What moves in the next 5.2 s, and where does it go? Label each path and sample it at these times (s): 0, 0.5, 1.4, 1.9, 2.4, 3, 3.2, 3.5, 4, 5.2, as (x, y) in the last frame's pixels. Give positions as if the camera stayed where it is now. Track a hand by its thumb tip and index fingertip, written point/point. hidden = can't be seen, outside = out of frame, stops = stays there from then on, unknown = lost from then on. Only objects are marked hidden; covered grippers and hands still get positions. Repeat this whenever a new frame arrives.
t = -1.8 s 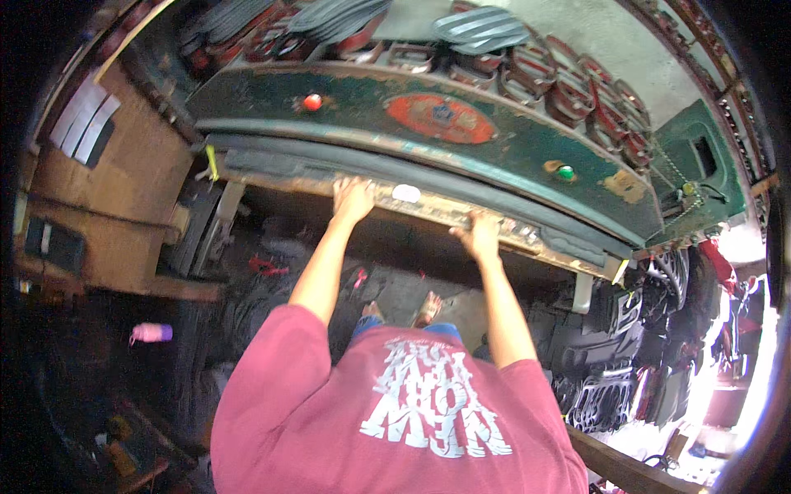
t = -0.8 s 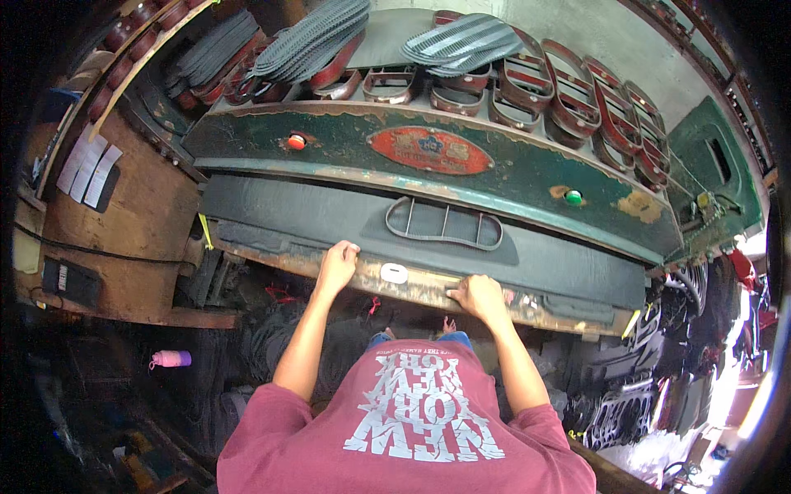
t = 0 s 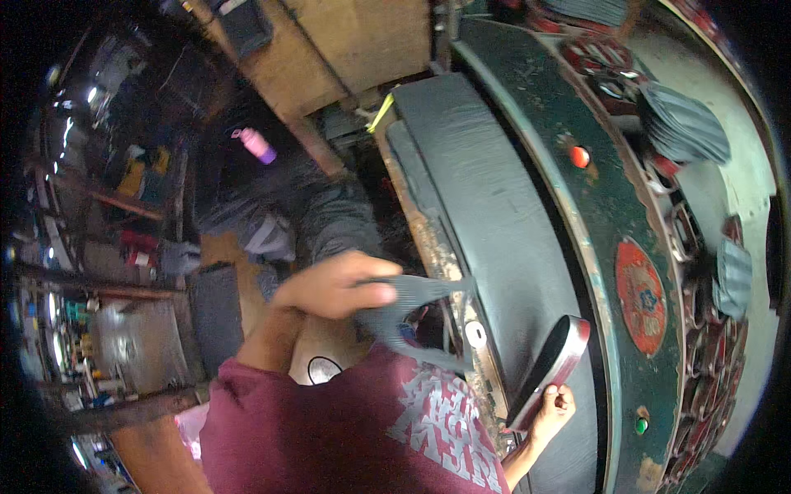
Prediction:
sole-shaped metal cutting die: (550, 370) (544, 360) (538, 366) (537, 401) (548, 471) (550, 437) (555, 444) stops
grey rubber offcut: (402, 315) (288, 203) hidden hidden hidden hidden hidden hidden hidden hidden
single grey rubber sole: (544, 364) (545, 353) (546, 365) (547, 387) (758, 285) hidden hidden hidden hidden hidden
stack of grey rubber soles marked 6: (732, 278) (732, 278) (732, 278) (732, 278) (735, 276) (738, 274) (745, 277) (593, 353) (544, 377) (539, 308)
left hand: (396, 305)/(393, 302) (268, 206)/(271, 209) (325, 192)/(328, 196) (526, 417)/(538, 401) (752, 248)/(751, 236) (741, 235)/(726, 238) (744, 204)/(739, 210) (525, 350)/(549, 308) (484, 383)/(526, 340) (490, 328)/(515, 305)
right hand: (549, 384)/(546, 390) (526, 359)/(531, 363) (515, 406)/(519, 400) (523, 407)/(519, 417) (528, 467)/(523, 478) (526, 421)/(529, 425) (533, 425)/(544, 433) (548, 440)/(574, 349) (532, 405)/(530, 359) outside/(537, 492)

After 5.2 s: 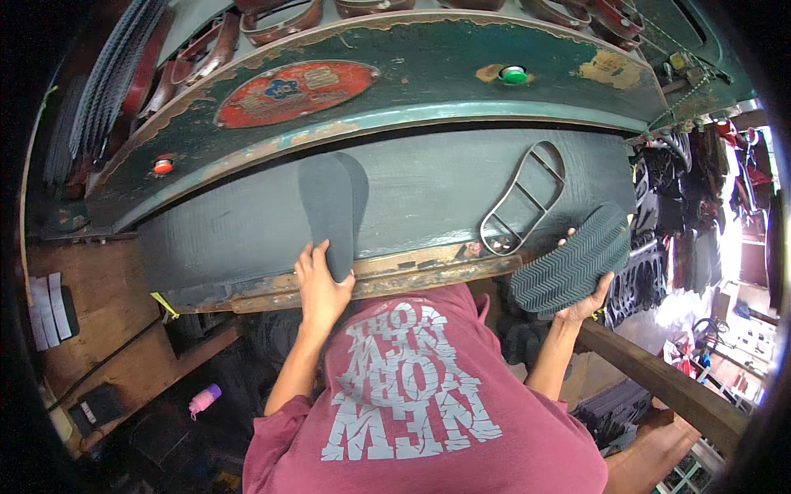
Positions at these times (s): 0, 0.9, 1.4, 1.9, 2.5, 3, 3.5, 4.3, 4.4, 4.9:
stack of grey rubber soles marked 6: (331, 212) (451, 180) (411, 202) (330, 217) (308, 219) (308, 219) (308, 219) (360, 206) (364, 203) (358, 211)
left hand: (348, 273)/(324, 241) (404, 266)/(389, 222) (372, 241)/(349, 209) (295, 260)/(284, 255) (355, 305)/(346, 277) (353, 293)/(338, 269) (367, 285)/(354, 263) (374, 279)/(360, 263) (374, 277)/(359, 265) (361, 280)/(356, 273)
right hand: (614, 277)/(587, 231) (469, 205)/(467, 158) (450, 206)/(449, 152) (420, 228)/(422, 193) (465, 284)/(480, 258) (451, 279)/(460, 253) (346, 265)/(351, 275) (396, 218)/(403, 229) (402, 213)/(410, 225) (397, 239)/(407, 252)

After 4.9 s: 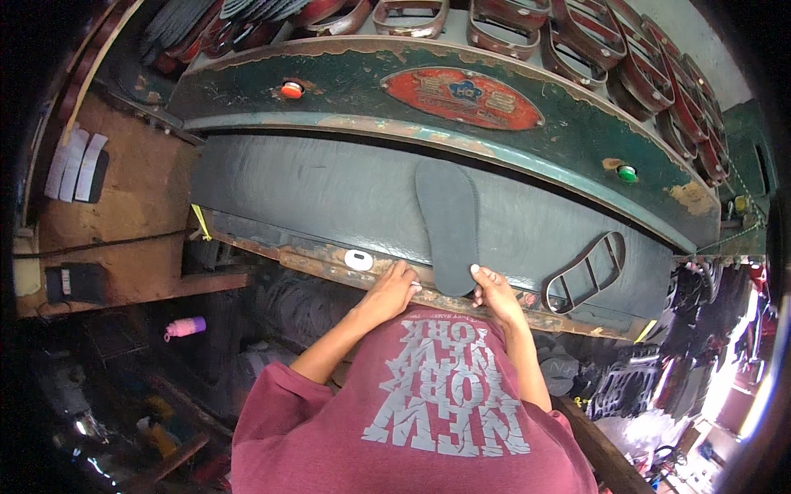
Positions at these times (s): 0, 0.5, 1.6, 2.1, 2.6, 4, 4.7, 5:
stack of grey rubber soles marked 6: (447, 226) (444, 228) (441, 227) (445, 229) (441, 227) (454, 233) (458, 222) outside
small white chalk piece: hidden hidden (355, 266) (455, 211) hidden hidden (411, 281) hidden
left hand: (419, 289)/(415, 280) (356, 290)/(353, 267) (357, 269)/(357, 261) (448, 213)/(443, 210) (440, 238)/(437, 236) (426, 287)/(415, 255) (397, 268)/(386, 228) outside
right hand: (472, 267)/(475, 281) (470, 270)/(469, 283) (465, 270)/(463, 284) (462, 270)/(463, 288) (461, 272)/(463, 289) (491, 245)/(530, 189) (499, 219)/(528, 154) unknown

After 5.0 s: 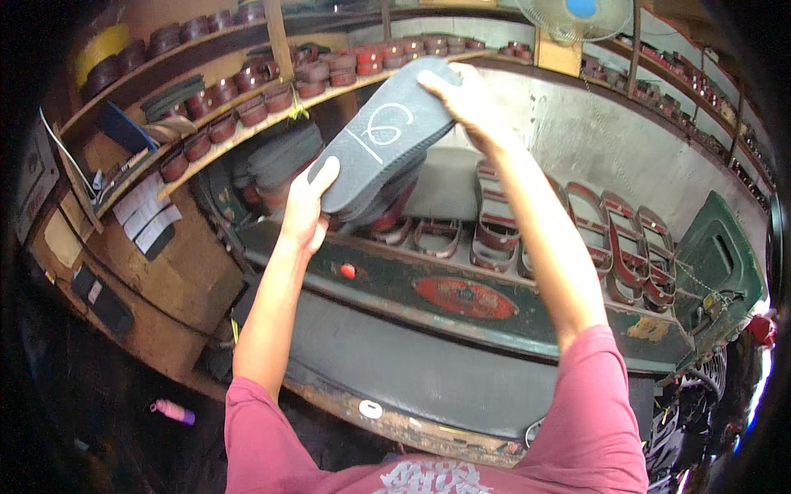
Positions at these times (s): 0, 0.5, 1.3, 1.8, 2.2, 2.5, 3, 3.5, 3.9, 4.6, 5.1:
stack of grey rubber soles marked 6: (383, 138) (374, 168) (404, 306) (451, 395) (455, 398) (455, 392) stops
thick stack of treaded grey soles: (386, 195) (379, 200) (404, 277) (459, 375) (458, 381) (457, 379) (455, 378) (451, 381) (449, 382) (458, 378) (447, 377)
left hand: (333, 163)/(347, 157) (329, 176)/(338, 195) (322, 357)/(333, 312) (399, 414)/(408, 365) (397, 416)/(419, 373) (401, 408)/(421, 357) (396, 408)/(418, 359) (406, 383)/(404, 357) (394, 375)/(403, 361) (412, 361)/(421, 348) (400, 358)/(412, 342)
right hand: (416, 78)/(432, 71) (399, 132)/(411, 147) (447, 287)/(483, 240) (481, 434)/(535, 371) (487, 443)/(526, 376) (487, 434)/(519, 366) (485, 422)/(507, 360) (477, 424)/(505, 362) (479, 423)/(501, 370) (476, 427)/(512, 375) (487, 413)/(508, 378)

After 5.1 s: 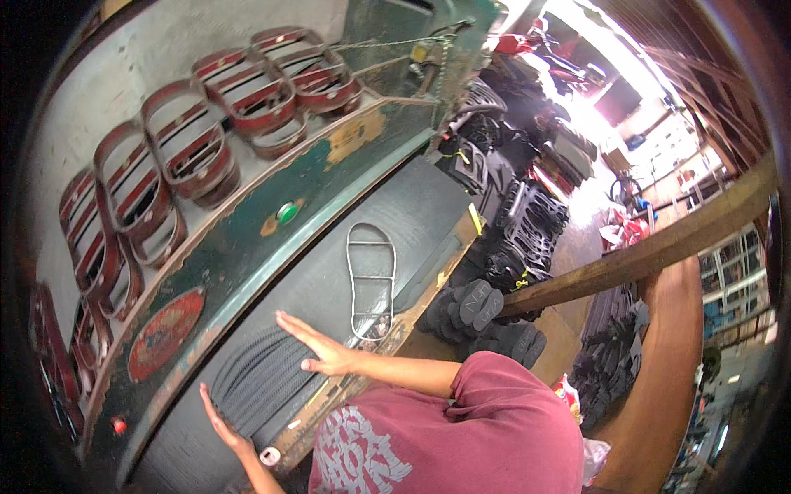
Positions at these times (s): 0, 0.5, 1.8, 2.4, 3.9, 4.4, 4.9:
stack of grey rubber soles marked 6: (266, 380) (258, 390) (266, 378) (270, 378) (392, 489) outside outside
thick stack of treaded grey soles: (253, 367) (251, 370) (252, 368) (254, 367) (362, 462) hidden hidden
left hand: (213, 418)/(202, 388) (204, 417)/(196, 383) (270, 425)/(221, 381) (260, 421)/(225, 370) (421, 458)/(349, 465) outside outside
right hand: (304, 371)/(280, 319) (300, 356)/(282, 310) (281, 364)/(271, 325) (311, 384)/(268, 332) (383, 443)/(305, 412) outside outside

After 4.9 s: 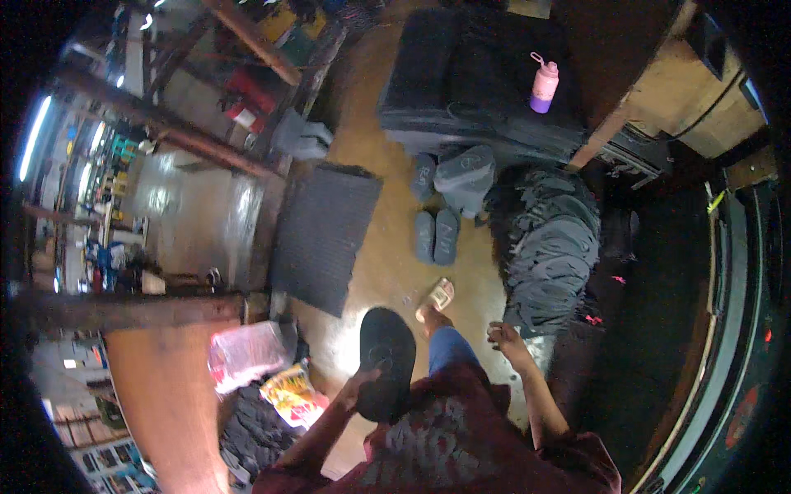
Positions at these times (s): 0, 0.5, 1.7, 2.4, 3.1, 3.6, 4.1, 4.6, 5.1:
stack of grey rubber soles marked 6: (386, 363) (336, 212) (381, 174) (409, 178) (410, 147) stops
stack of grey rubber soles marked #5: (423, 177) (423, 177) (417, 179) (414, 183) (402, 174) (392, 179) (404, 166) stops
left hand: (371, 386)/(385, 364) (320, 237)/(335, 245) (370, 182)/(372, 184) (406, 182)/(398, 177) (388, 197)/(390, 200) (377, 201)/(382, 209) (395, 167)/(402, 161) (402, 159)/(399, 162) (405, 155)/(399, 153)
right hand: (489, 332)/(490, 327) (438, 258)/(444, 260) (408, 192)/(428, 200) (396, 207)/(410, 217) (385, 198)/(402, 215) (405, 201)/(408, 207) (412, 188)/(420, 191) (417, 187)/(425, 195) (412, 192)/(416, 199)

